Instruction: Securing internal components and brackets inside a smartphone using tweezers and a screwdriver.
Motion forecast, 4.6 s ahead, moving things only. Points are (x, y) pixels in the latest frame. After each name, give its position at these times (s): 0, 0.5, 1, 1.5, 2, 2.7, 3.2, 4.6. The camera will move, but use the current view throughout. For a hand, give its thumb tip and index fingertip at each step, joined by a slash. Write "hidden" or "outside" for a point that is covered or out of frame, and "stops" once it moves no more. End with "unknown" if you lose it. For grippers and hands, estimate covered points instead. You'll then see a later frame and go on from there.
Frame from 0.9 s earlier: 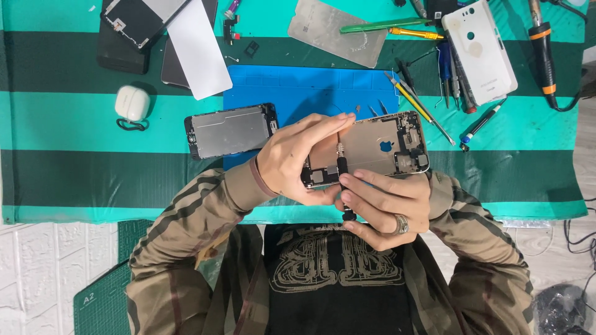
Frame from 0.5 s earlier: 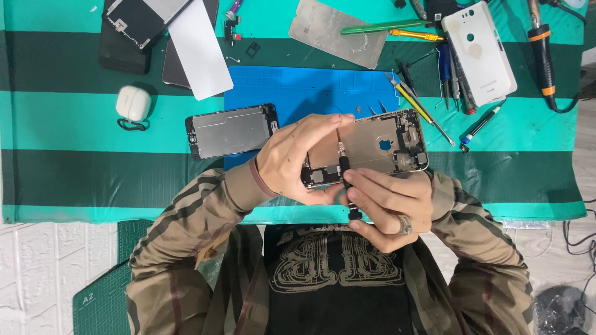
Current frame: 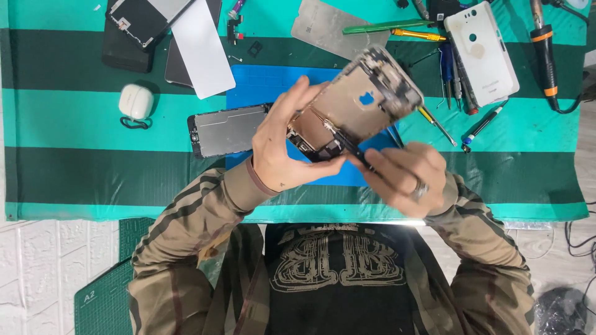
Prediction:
gold iPhone rear housing: (355, 104) (350, 99) (357, 105) (358, 106) (358, 108) (329, 76) (334, 78) (349, 100)
black precision screwdriver with silver chuck: (348, 144) (351, 126) (354, 137) (355, 139) (355, 140) (394, 120) (406, 113) (454, 100)
left hand: (347, 147)/(304, 82) (349, 141)/(319, 84) (348, 149)/(319, 90) (346, 153)/(320, 90) (348, 155)/(323, 96) (315, 105)/(310, 81) (288, 95)/(301, 75) (304, 115)/(316, 92)
right hand: (360, 162)/(362, 172) (366, 135)/(363, 118) (358, 147)/(363, 133) (361, 146)/(367, 137) (365, 142)/(370, 133) (403, 122)/(401, 113) (421, 116)/(416, 112) (470, 107)/(465, 103)

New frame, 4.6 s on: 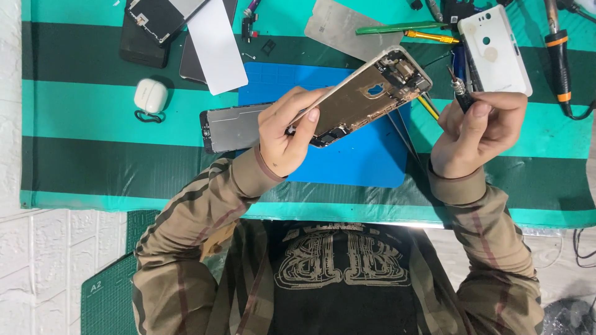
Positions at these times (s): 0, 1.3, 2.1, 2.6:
gold iPhone rear housing: (359, 99) (383, 110) (387, 116) (387, 116)
black precision screwdriver with silver chuck: (465, 101) (375, 141) stops
left hand: (315, 112)/(328, 90) (334, 132)/(343, 112) (345, 134)/(355, 116) (345, 137)/(354, 115)
right hand: (482, 108)/(476, 105) (380, 147)/(379, 135) stops

